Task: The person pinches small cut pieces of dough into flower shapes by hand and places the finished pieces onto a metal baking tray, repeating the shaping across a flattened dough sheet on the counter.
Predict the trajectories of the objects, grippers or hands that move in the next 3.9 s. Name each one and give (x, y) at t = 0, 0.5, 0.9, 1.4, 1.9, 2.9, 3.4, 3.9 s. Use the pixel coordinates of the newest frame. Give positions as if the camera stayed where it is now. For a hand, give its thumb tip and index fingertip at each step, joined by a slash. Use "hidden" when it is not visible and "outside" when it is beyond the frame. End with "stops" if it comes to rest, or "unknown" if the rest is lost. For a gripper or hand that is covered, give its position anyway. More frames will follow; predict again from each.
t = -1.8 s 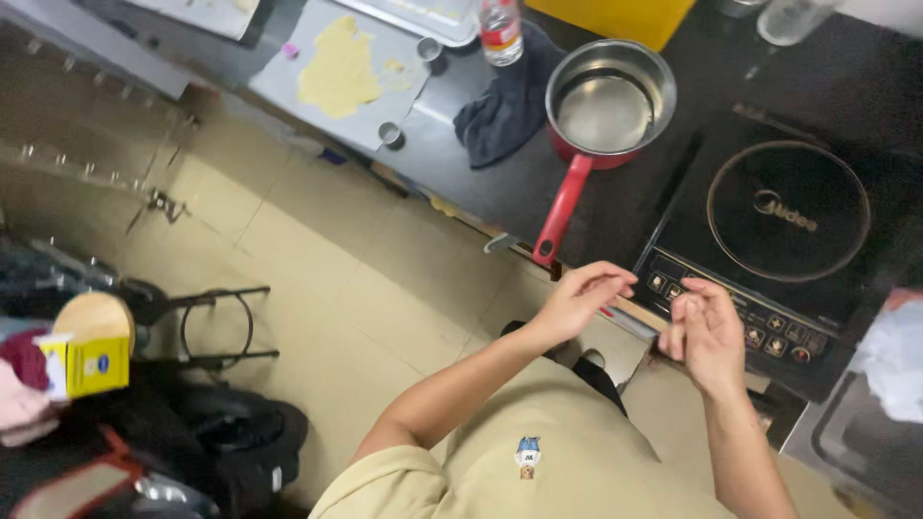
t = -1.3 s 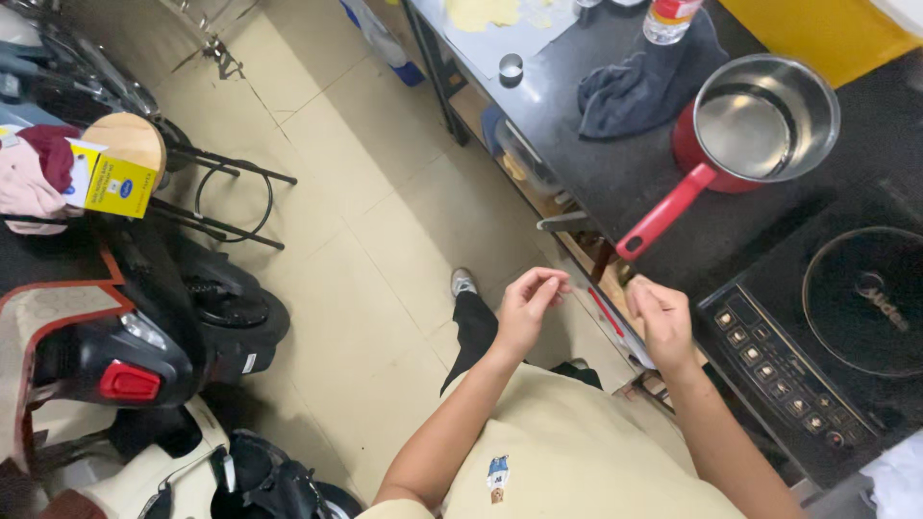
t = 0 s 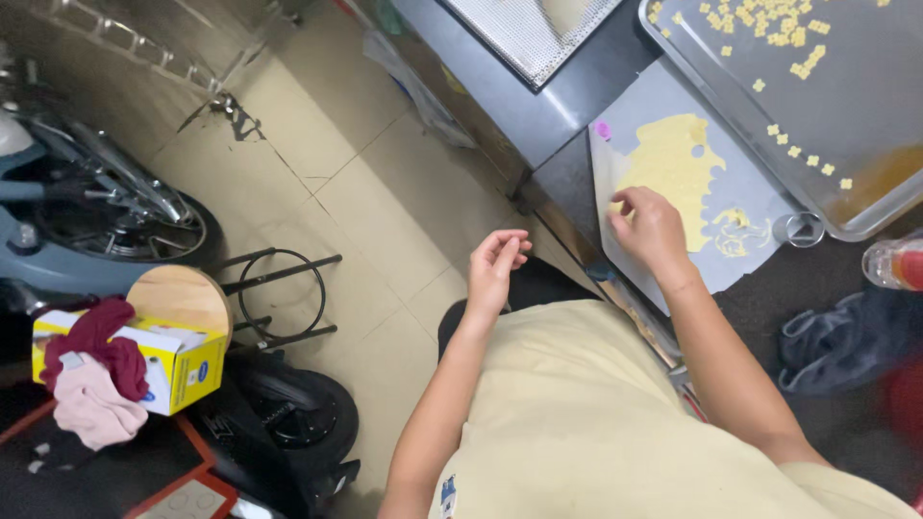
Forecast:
dark blue cloth: (848, 340) (848, 340) (848, 340) (848, 340) (848, 340) (849, 361) (852, 361) (867, 365)
left hand: (517, 238)/(526, 233) (595, 219)/(600, 202) (601, 230)/(591, 227) (597, 234)/(590, 220) (594, 232)/(591, 221) (903, 375)/(896, 364) (893, 358)/(880, 349) (880, 352)/(842, 363)
right hand: (612, 214)/(614, 200) (590, 255)/(595, 250) (596, 254)/(613, 244) (609, 250)/(608, 233) (607, 252)/(606, 231) (878, 395)/(871, 375) (844, 398)/(845, 378) (866, 398)/(865, 374)

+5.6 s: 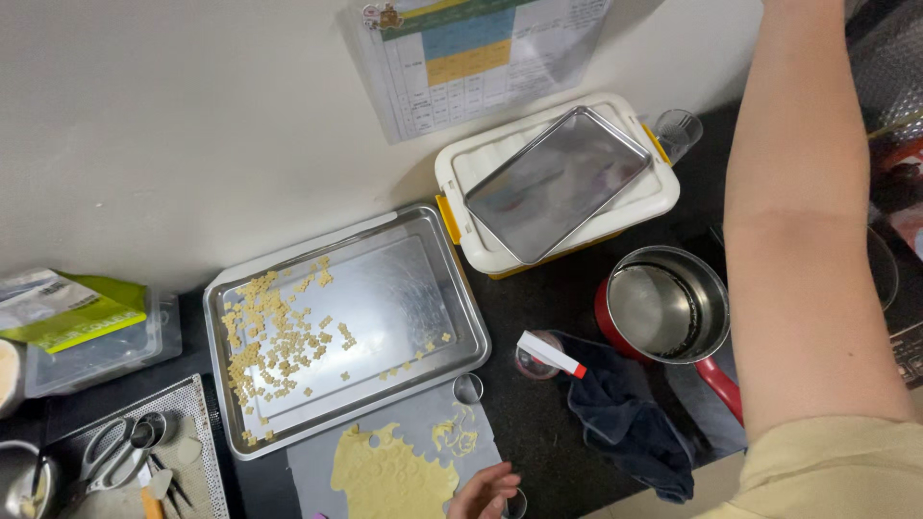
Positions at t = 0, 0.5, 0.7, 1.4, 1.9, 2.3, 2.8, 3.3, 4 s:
white paper tissue: hidden hidden hidden (497, 407) outside outside (491, 453) (515, 394) outside
left hand: (502, 487)/(505, 466) (514, 449)/(518, 424) (504, 464)/(508, 439) (434, 426)/(427, 305) (505, 509)/(498, 393) (502, 430)/(474, 354) (431, 374)/(477, 324) (444, 430)/(524, 387) outside

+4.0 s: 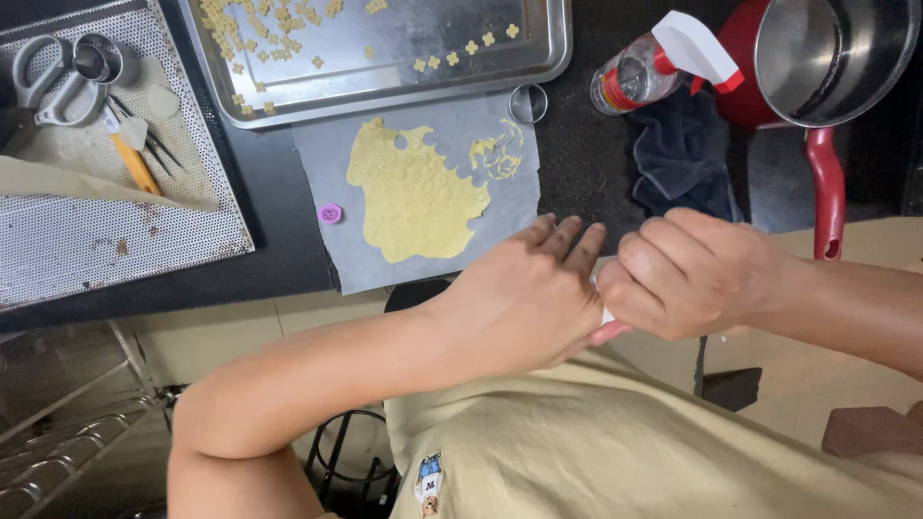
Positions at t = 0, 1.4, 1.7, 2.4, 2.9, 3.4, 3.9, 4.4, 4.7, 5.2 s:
white paper tissue: (606, 310) (640, 198) (648, 264) (608, 390) (523, 208) (559, 211) (563, 284) (600, 245) (571, 290) (572, 209)
left hand: (613, 323)/(587, 266) (627, 243)/(653, 183) (607, 290)/(659, 260) (600, 391)/(603, 380) (514, 221)/(504, 125) (484, 214)/(538, 142) (567, 351)/(579, 237) (552, 445)/(592, 358) (537, 388)/(568, 340) (499, 392)/(530, 354)
right hand: (595, 304)/(631, 265) (615, 245)/(581, 186) (642, 294)/(594, 265) (617, 347)/(582, 338) (539, 273)/(552, 208) (600, 187)/(595, 183) (545, 308)/(510, 267) (651, 243)/(585, 220) (608, 313)/(566, 286) (614, 208)/(578, 201)

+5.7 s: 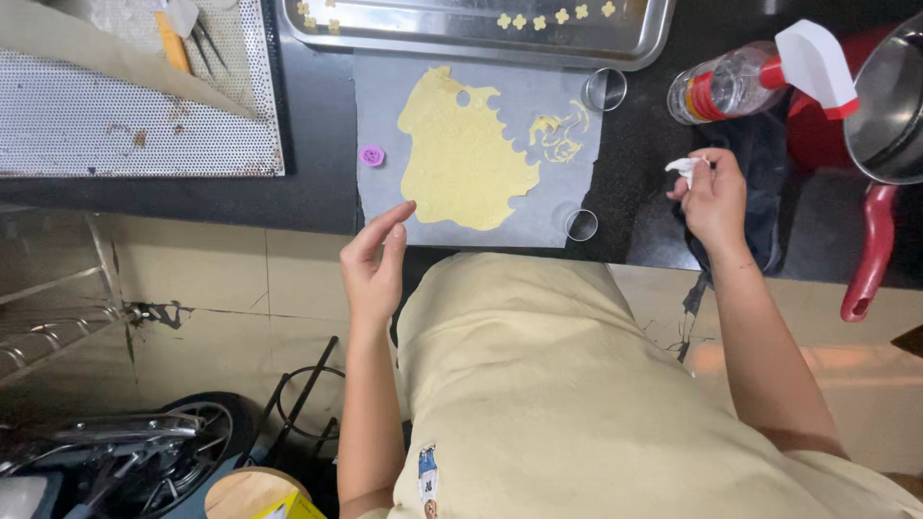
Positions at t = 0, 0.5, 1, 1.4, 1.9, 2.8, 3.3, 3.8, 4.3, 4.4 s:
white paper tissue: (684, 169) (660, 215) (632, 195) (617, 196) (491, 222) hidden hidden hidden hidden hidden
left hand: (400, 225)/(405, 205) (415, 217)/(421, 202) (456, 212)/(465, 196) (598, 205)/(608, 179) (472, 215)/(472, 199) outside unknown
right hand: (700, 161)/(690, 161) (684, 158)/(670, 166) (641, 151)/(644, 116) (677, 132)/(612, 68) (547, 11)/(497, 24) (524, 156)/(507, 162) (595, 178)/(577, 180) (533, 133)/(539, 116) (492, 127)/(494, 100) (490, 125)/(489, 92)

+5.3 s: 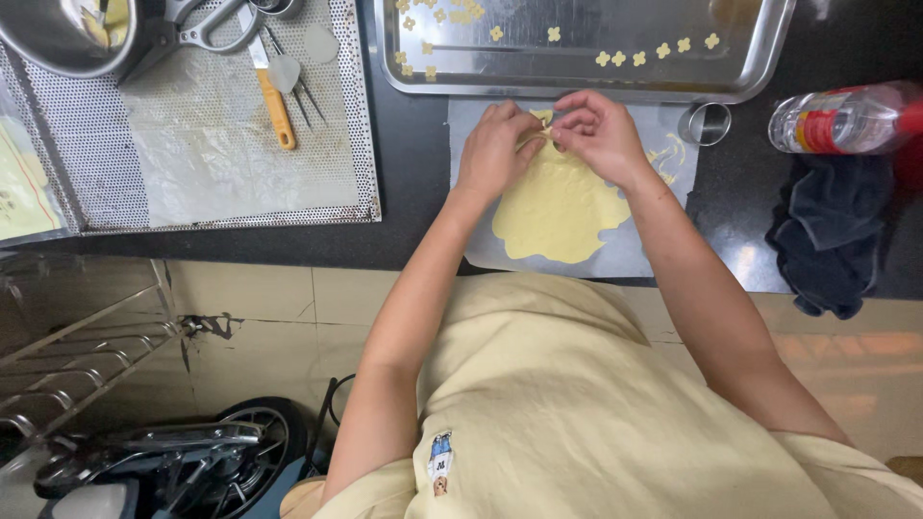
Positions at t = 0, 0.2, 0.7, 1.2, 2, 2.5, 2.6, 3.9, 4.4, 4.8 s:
small cut piece of dough: (548, 130) (551, 131) (551, 136) (543, 135) (538, 131) (544, 130) (544, 133) (546, 143) (554, 154) (520, 161)
left hand: (541, 143)/(538, 130) (548, 143)/(541, 132) (549, 144)/(542, 141) (543, 139)/(538, 136) (531, 128)/(533, 131) (540, 139)/(544, 134) (541, 142)/(546, 136) (537, 148)/(544, 141) (531, 156)/(529, 158) (476, 143)/(485, 143)
right hand: (556, 135)/(558, 111) (557, 130)/(559, 108) (563, 119)/(568, 103) (552, 144)/(555, 139) (543, 144)/(547, 139) (554, 138)/(554, 136) (552, 139)/(554, 137) (553, 152)/(556, 150) (561, 156)/(565, 155) (529, 166)/(531, 166)

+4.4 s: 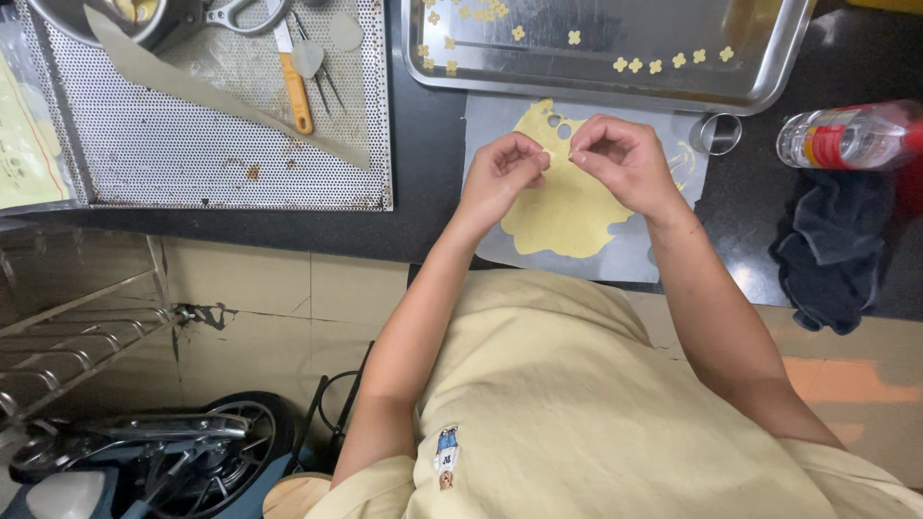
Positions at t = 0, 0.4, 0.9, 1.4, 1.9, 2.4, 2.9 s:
small cut piece of dough: (568, 156) (535, 160) (416, 103) (397, 40) (384, 25) (394, 22) (392, 46)
left hand: (545, 158)/(542, 160) (492, 141)/(500, 141) (146, 156)/(137, 147) outside outside outside outside
right hand: (574, 158)/(578, 157) (543, 166)/(546, 166) (429, 97)/(424, 101) (412, 57)/(410, 62) (398, 41)/(396, 51) (405, 36)/(402, 50) (403, 59)/(401, 68)

